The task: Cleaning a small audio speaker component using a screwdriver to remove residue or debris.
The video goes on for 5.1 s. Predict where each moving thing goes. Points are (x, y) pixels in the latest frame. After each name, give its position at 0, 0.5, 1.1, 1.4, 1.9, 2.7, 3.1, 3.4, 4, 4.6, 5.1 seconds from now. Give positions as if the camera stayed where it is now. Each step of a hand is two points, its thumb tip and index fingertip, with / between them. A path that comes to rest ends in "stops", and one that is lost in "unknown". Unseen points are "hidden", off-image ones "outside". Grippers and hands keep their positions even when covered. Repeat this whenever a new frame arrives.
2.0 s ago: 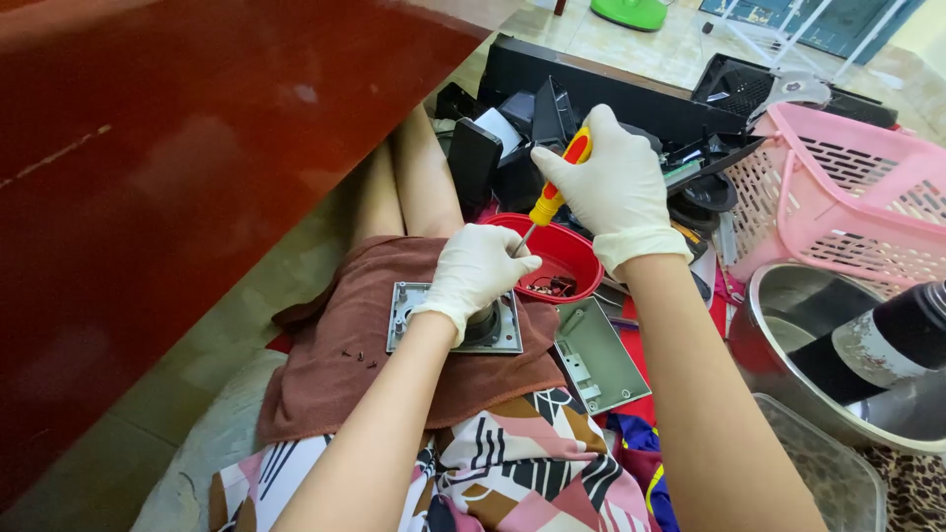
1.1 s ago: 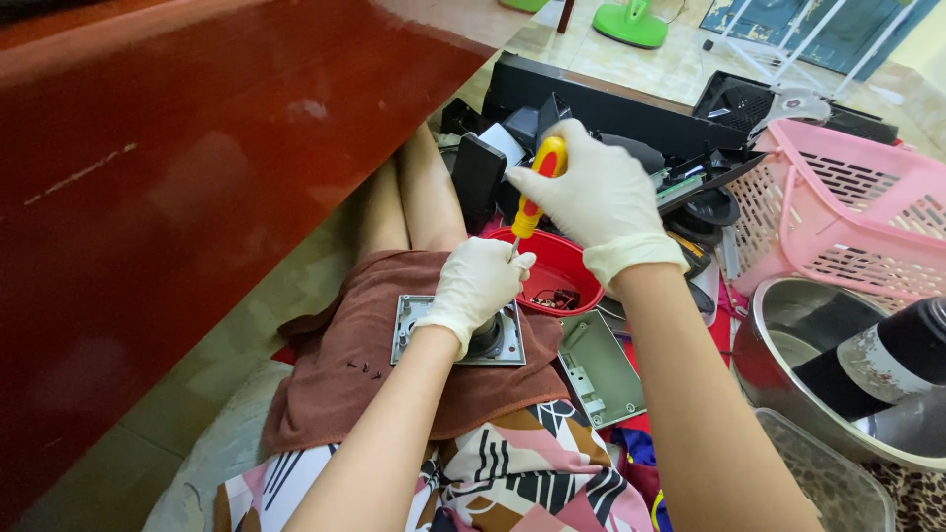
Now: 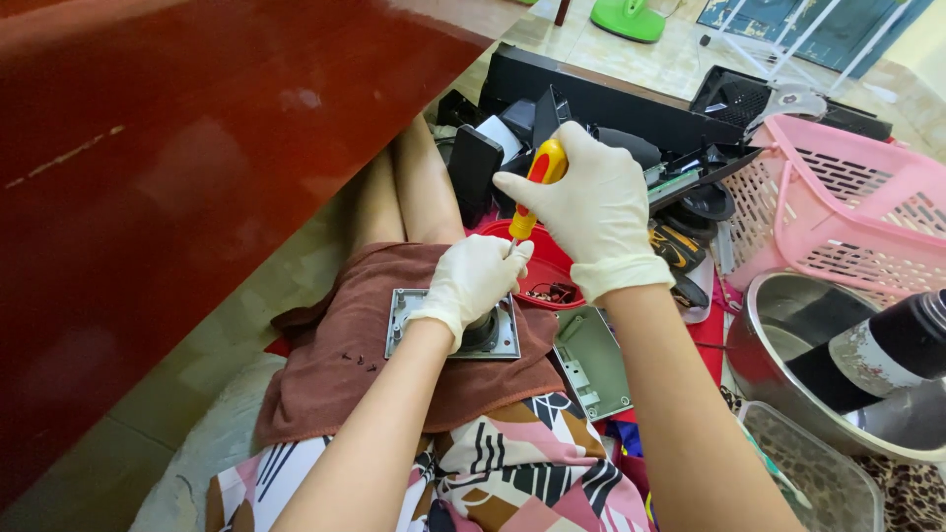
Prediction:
left hand: (531, 246)/(522, 282) (522, 246)/(517, 283) (522, 254)/(517, 288) (525, 259)/(518, 294) (517, 258)/(515, 292) (530, 257)/(529, 281) (521, 254)/(518, 278) (515, 268)/(516, 291) (520, 278)/(520, 296) (522, 276)/(516, 289) (519, 257)/(517, 280)
right hand: (507, 182)/(550, 159) (505, 176)/(527, 137) (518, 185)/(532, 139) (507, 170)/(569, 175) (530, 181)/(526, 147) (519, 179)/(548, 131) (518, 169)/(527, 138) (501, 156)/(543, 165) (526, 154)/(561, 169) (514, 172)/(555, 163) (546, 186)/(527, 147)

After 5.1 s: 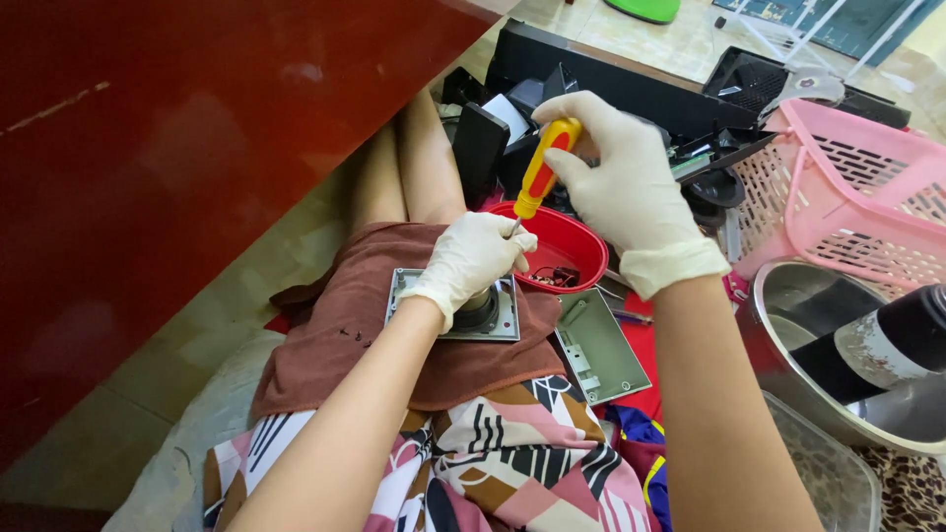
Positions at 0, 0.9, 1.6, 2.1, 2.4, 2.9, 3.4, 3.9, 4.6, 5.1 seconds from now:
right hand: (558, 162)/(539, 119) (550, 151)/(546, 135) (563, 167)/(560, 142) (544, 158)/(568, 134) (544, 162)/(548, 151) (550, 144)/(580, 144) (534, 168)/(546, 154) (530, 185)/(527, 161) (551, 175)/(553, 164) (540, 142)/(559, 147)

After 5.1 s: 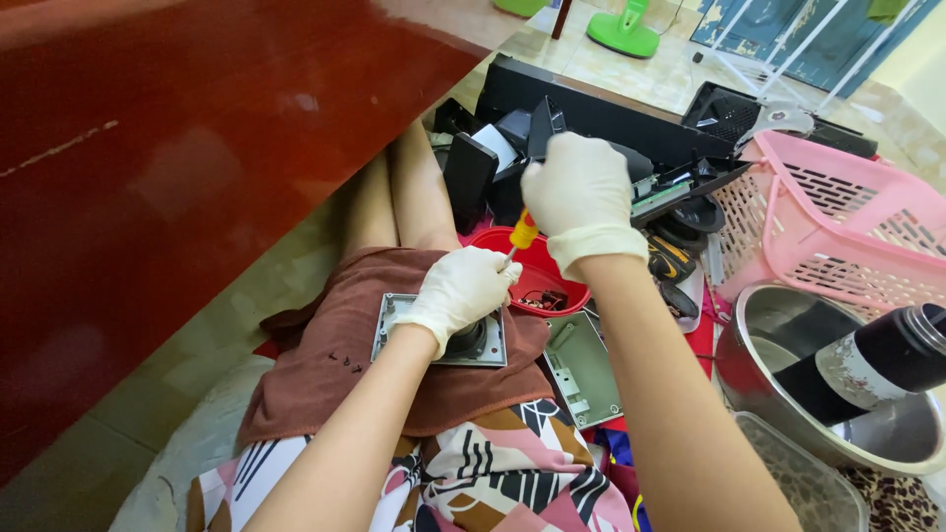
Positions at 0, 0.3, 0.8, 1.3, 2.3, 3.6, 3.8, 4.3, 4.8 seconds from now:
yellow and red screwdriver: (522, 235) (519, 237) (515, 233) (526, 238) (559, 245) (591, 239) (584, 240) stops
left hand: (514, 263)/(506, 286) (513, 258)/(511, 291) (512, 261)/(508, 287) (514, 265)/(509, 295) (522, 283)/(515, 278) (337, 279)/(354, 281) (333, 314)/(343, 309) (337, 366)/(332, 365) (329, 358)/(326, 366)
right hand: (522, 168)/(540, 173) (521, 206)/(531, 189) (508, 196)/(522, 185) (545, 206)/(544, 182) (588, 189)/(612, 207) (649, 228)/(637, 238) (641, 227)/(630, 241) stops

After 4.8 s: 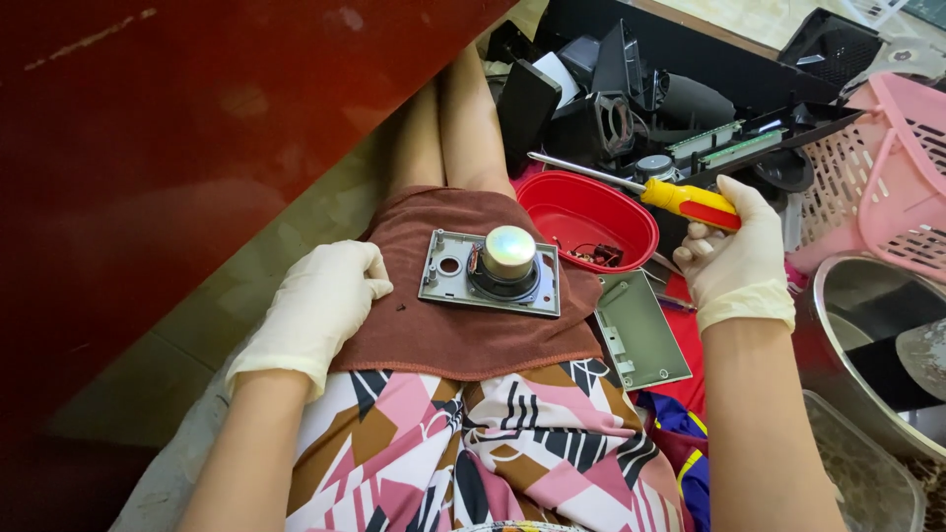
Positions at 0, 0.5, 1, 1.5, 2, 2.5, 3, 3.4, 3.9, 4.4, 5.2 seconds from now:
yellow and red screwdriver: (659, 194) (657, 194) (666, 188) (671, 189) (667, 192) (671, 189) (668, 188) (702, 218) (723, 203) (612, 249) (572, 246)
left hand: (376, 294)/(373, 302) (406, 251)/(413, 244) (544, 292)/(561, 262) (538, 289)/(558, 276) (538, 292)/(560, 282) (536, 292)/(548, 280) (545, 292)/(546, 281) (539, 300)/(543, 273) (549, 266)/(538, 224) (534, 263)/(530, 242) (506, 250)/(509, 247)
right hand: (735, 182)/(719, 196) (735, 183)/(719, 197) (745, 180)/(729, 195) (752, 180)/(737, 193) (750, 182)/(734, 194) (756, 180)/(739, 189) (753, 178)/(737, 188) (792, 184)/(785, 189) (892, 141)/(837, 169) (573, 211)/(577, 222) (518, 271)/(517, 250)

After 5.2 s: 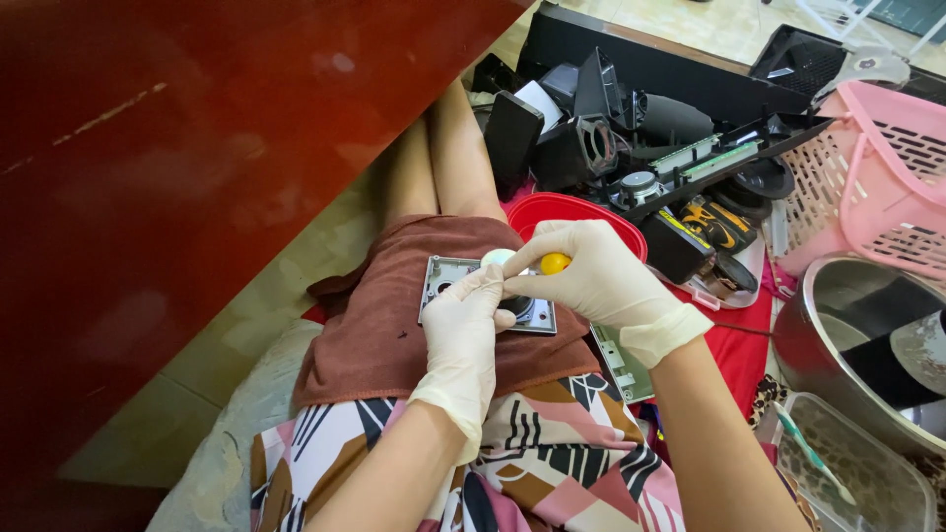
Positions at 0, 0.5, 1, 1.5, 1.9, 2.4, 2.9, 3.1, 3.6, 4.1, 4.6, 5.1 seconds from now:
yellow and red screwdriver: (556, 265) (581, 262) (623, 292) (576, 304) (621, 325) (638, 339) (613, 337) (613, 335) (614, 338) (570, 302) (576, 292) (716, 220)
left hand: (496, 272)/(498, 269) (504, 256)/(511, 253) (518, 263)/(528, 234) (514, 275)/(526, 243) (515, 277)/(525, 247) (512, 279)/(524, 250) (512, 279)/(523, 252) (512, 280)/(523, 252) (513, 281)/(522, 252) (511, 279)/(521, 253) (510, 279)/(521, 251) (681, 333)/(644, 274)
right hand: (507, 292)/(505, 272) (528, 282)/(526, 264) (588, 314)/(584, 301) (547, 321)/(538, 312) (543, 318)/(542, 318) (540, 315)/(538, 313) (536, 320)/(528, 312) (538, 323)/(533, 313) (537, 328)/(532, 309) (536, 330)/(533, 304) (544, 321)/(542, 299) (656, 205)/(666, 188)

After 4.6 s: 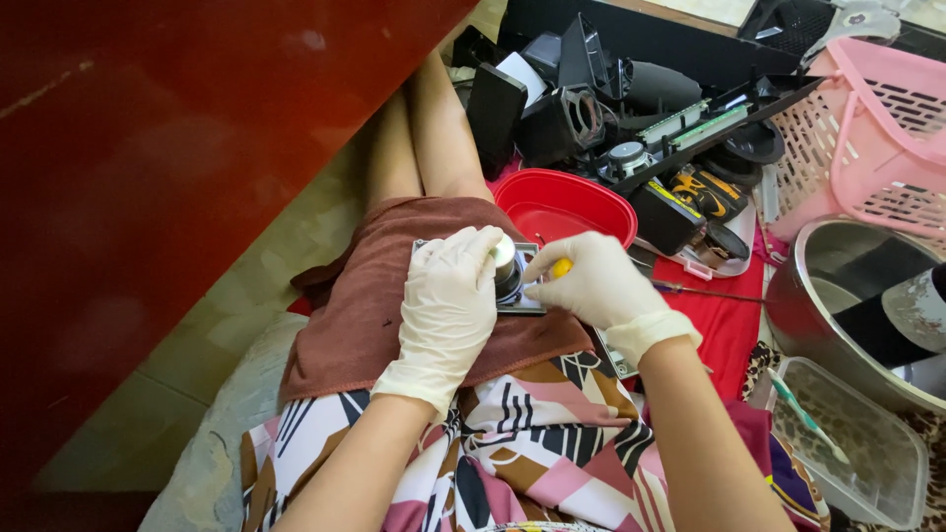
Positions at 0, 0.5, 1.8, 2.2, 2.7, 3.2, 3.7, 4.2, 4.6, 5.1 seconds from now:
yellow and red screwdriver: (563, 269) (703, 187) (646, 172) (617, 187) (608, 194) (571, 201) (560, 214) (566, 210) (558, 200) (567, 206)
left hand: (494, 259)/(504, 230) (671, 305)/(633, 247) (526, 293)/(517, 287) (521, 309)/(522, 294) (522, 311)/(525, 297) (507, 239)/(509, 211) (521, 282)/(531, 230) (563, 274)/(551, 246) (554, 269)/(547, 252) (565, 276)/(557, 246)
right hand: (531, 300)/(529, 278) (641, 174)/(650, 155) (620, 160)/(628, 162) (590, 181)/(598, 180) (582, 188)/(590, 183) (534, 204)/(558, 177) (514, 228)/(549, 180) (515, 215)/(565, 179) (538, 224)/(564, 157) (529, 223)/(561, 159)

